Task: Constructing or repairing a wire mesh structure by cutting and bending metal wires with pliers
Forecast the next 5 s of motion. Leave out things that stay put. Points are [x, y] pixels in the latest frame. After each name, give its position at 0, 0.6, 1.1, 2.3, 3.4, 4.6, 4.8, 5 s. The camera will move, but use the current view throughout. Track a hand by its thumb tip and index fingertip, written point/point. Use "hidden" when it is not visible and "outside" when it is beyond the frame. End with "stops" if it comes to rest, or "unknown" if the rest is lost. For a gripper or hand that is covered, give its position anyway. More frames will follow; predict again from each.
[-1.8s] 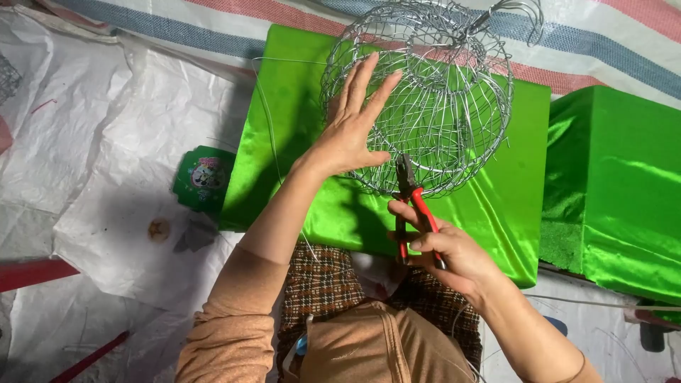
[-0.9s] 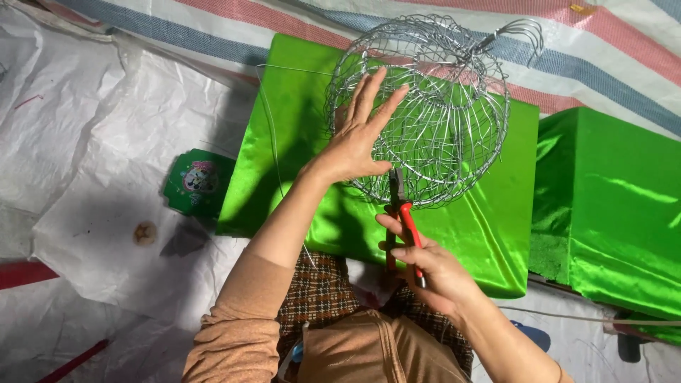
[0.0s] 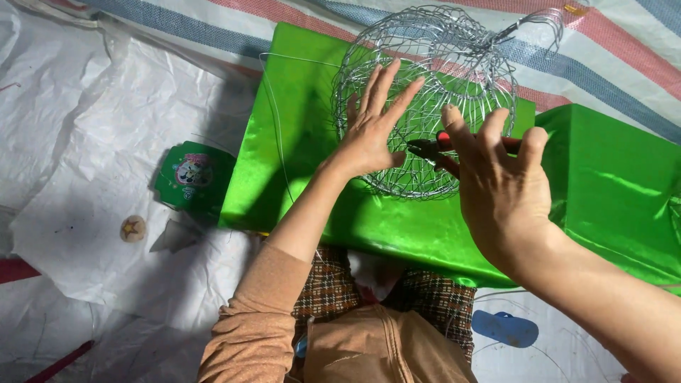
red-handled pliers: [451, 151] [441, 172] [414, 207] [401, 190] [392, 187] [386, 180] [386, 179] [386, 172]
round silver wire mesh basket: [426, 104] [417, 98] [419, 100] [418, 100] [423, 93] [426, 94] [427, 93] [427, 85]
left hand: [393, 152]/[421, 78] [402, 143]/[395, 117] [394, 151]/[393, 140] [386, 141]/[387, 135] [406, 122]/[406, 130] [401, 133]/[405, 127] [397, 130]/[399, 134] [391, 125]/[399, 133]
right hand: [482, 164]/[465, 134] [465, 192]/[463, 169] [421, 262]/[396, 224] [389, 234]/[376, 202] [366, 222]/[361, 193] [361, 207]/[356, 206] stops

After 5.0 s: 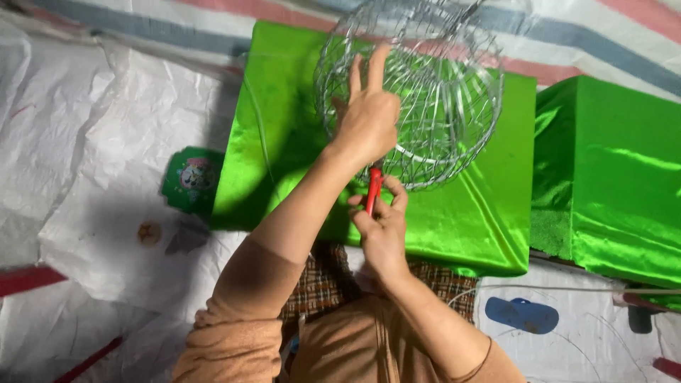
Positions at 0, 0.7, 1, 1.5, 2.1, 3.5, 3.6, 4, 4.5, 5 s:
red-handled pliers: [376, 181] [440, 185] [437, 179] [445, 174] [465, 153] [437, 152] [449, 165] [516, 190] [469, 202] [472, 203]
round silver wire mesh basket: [410, 91] [413, 106] [412, 110] [412, 109] [409, 110] [411, 106] [412, 106] [411, 113] [414, 120] [410, 124]
left hand: [377, 134]/[384, 141] [393, 142]/[402, 131] [392, 127]/[396, 121] [397, 148]/[404, 133] [394, 144]/[393, 144] [395, 173]/[395, 163] [389, 174]/[389, 165] [376, 125]/[377, 101] [448, 88]/[429, 85] [442, 73]/[426, 82]
right hand: [355, 218]/[349, 211] [420, 235]/[419, 213] [421, 225]/[419, 206] [438, 225]/[432, 203] [465, 206]/[471, 192] [441, 173]/[441, 170] [446, 199]/[444, 178] [484, 207]/[496, 199] [454, 213]/[471, 212] [456, 182]/[482, 163]

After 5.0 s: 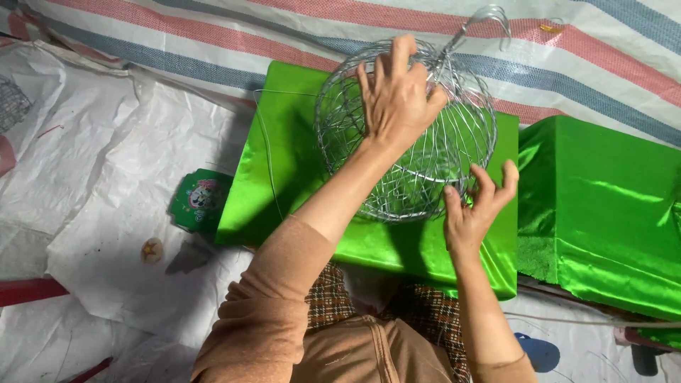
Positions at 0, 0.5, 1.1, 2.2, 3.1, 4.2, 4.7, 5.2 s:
red-handled pliers: [467, 208] [469, 206] [469, 206] [463, 195] [401, 254] [417, 186] [433, 199] [403, 213]
round silver wire mesh basket: [406, 130] [404, 124] [405, 121] [403, 115] [403, 116] [404, 105] [404, 110] [404, 110]
left hand: [433, 84]/[420, 92] [432, 123]/[421, 71] [419, 167]/[416, 96] [356, 177]/[345, 144] [374, 185]/[378, 175] [385, 183]/[386, 179] [409, 211]/[417, 208] [404, 205]/[411, 207]
right hand: [448, 182]/[472, 166] [427, 200]/[438, 191] [414, 186]/[422, 186] [456, 216]/[467, 214] [399, 302]/[386, 257] [444, 208]/[440, 176] [441, 214]/[455, 189] [408, 250]/[408, 236]

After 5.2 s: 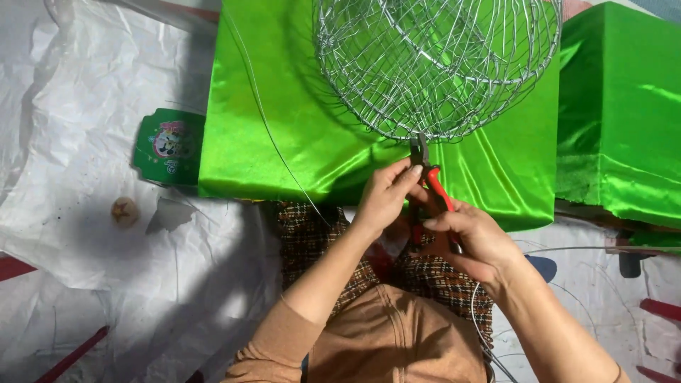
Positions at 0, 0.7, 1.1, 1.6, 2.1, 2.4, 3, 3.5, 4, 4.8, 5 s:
red-handled pliers: [426, 183] [455, 193] [443, 173] [435, 161] [434, 179] [427, 183] [416, 192] [412, 203] [455, 171] [438, 154] [439, 160]
round silver wire mesh basket: [438, 34] [438, 34] [438, 34] [438, 34] [438, 34] [438, 34] [437, 44] [432, 42] [429, 45] stops
left hand: [423, 169]/[429, 169] [448, 190]/[450, 191] [431, 170]/[441, 164] [425, 155]/[439, 158] [423, 164]/[434, 160] [417, 169]/[429, 162] [373, 147]/[381, 124] [376, 140]/[376, 127] [388, 147]/[381, 126] [403, 153]/[388, 124] [400, 151]/[388, 124]
right hand: [432, 226]/[427, 206] [453, 245]/[462, 194] [443, 234]/[455, 176] [439, 214]/[447, 161] [483, 216]/[454, 208] [488, 190]/[418, 191] [416, 225]/[402, 202] [414, 258]/[395, 229] [477, 197]/[472, 152] [459, 181]/[471, 160] [461, 183]/[478, 170]

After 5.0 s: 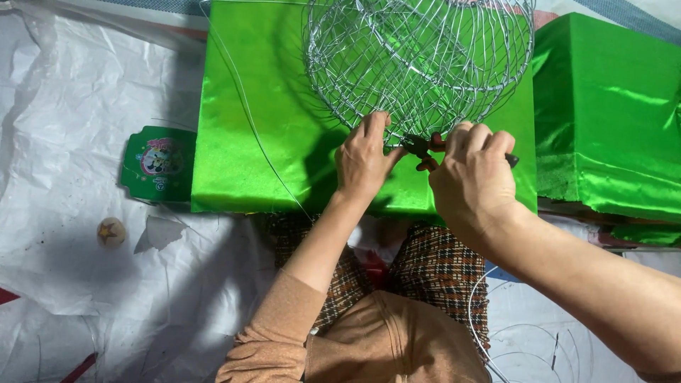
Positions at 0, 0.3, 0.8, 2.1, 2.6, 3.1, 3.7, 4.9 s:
red-handled pliers: [436, 151] [437, 153] [426, 148] [440, 203] [415, 183] [414, 181] [429, 204] [445, 200]
left hand: [398, 147]/[385, 121] [400, 147]/[387, 122] [400, 141]/[379, 124] [394, 152]/[378, 123] [387, 154]/[374, 127] [388, 155]/[374, 131] [393, 151]/[374, 126] [400, 153]/[392, 140]
right hand: [459, 171]/[474, 158] [462, 169]/[477, 151] [451, 169]/[452, 134] [431, 245]/[424, 215] [403, 215]/[394, 189] [400, 203]/[392, 199] [412, 240]/[409, 210] [458, 219]/[451, 195]

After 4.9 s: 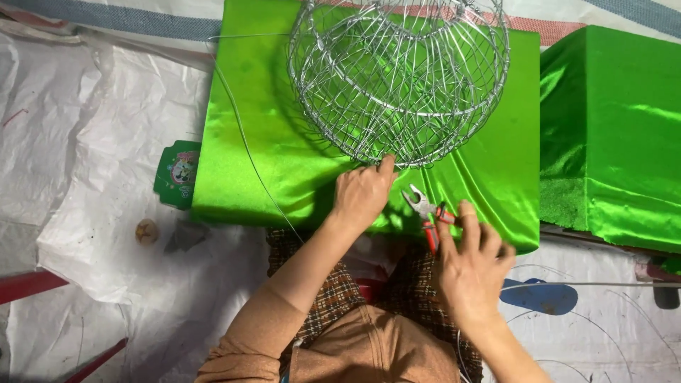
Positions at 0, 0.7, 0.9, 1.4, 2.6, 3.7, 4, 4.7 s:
red-handled pliers: [435, 219] [428, 181] [423, 181] [415, 167] [398, 204] [388, 206] [385, 203] [393, 208]
left hand: [393, 169]/[386, 157] [379, 169]/[383, 155] [381, 169]/[383, 154] [393, 175]/[388, 170] [385, 170]/[378, 163] [368, 159]/[363, 150] [368, 159]/[364, 153] [372, 159]/[369, 152]
right hand: [448, 240]/[442, 214] [448, 206]/[448, 168] [448, 209]/[450, 174] [434, 184]/[443, 156] [381, 242]/[385, 207] [373, 253]/[370, 210] [373, 247]/[364, 208] [376, 238]/[373, 218]

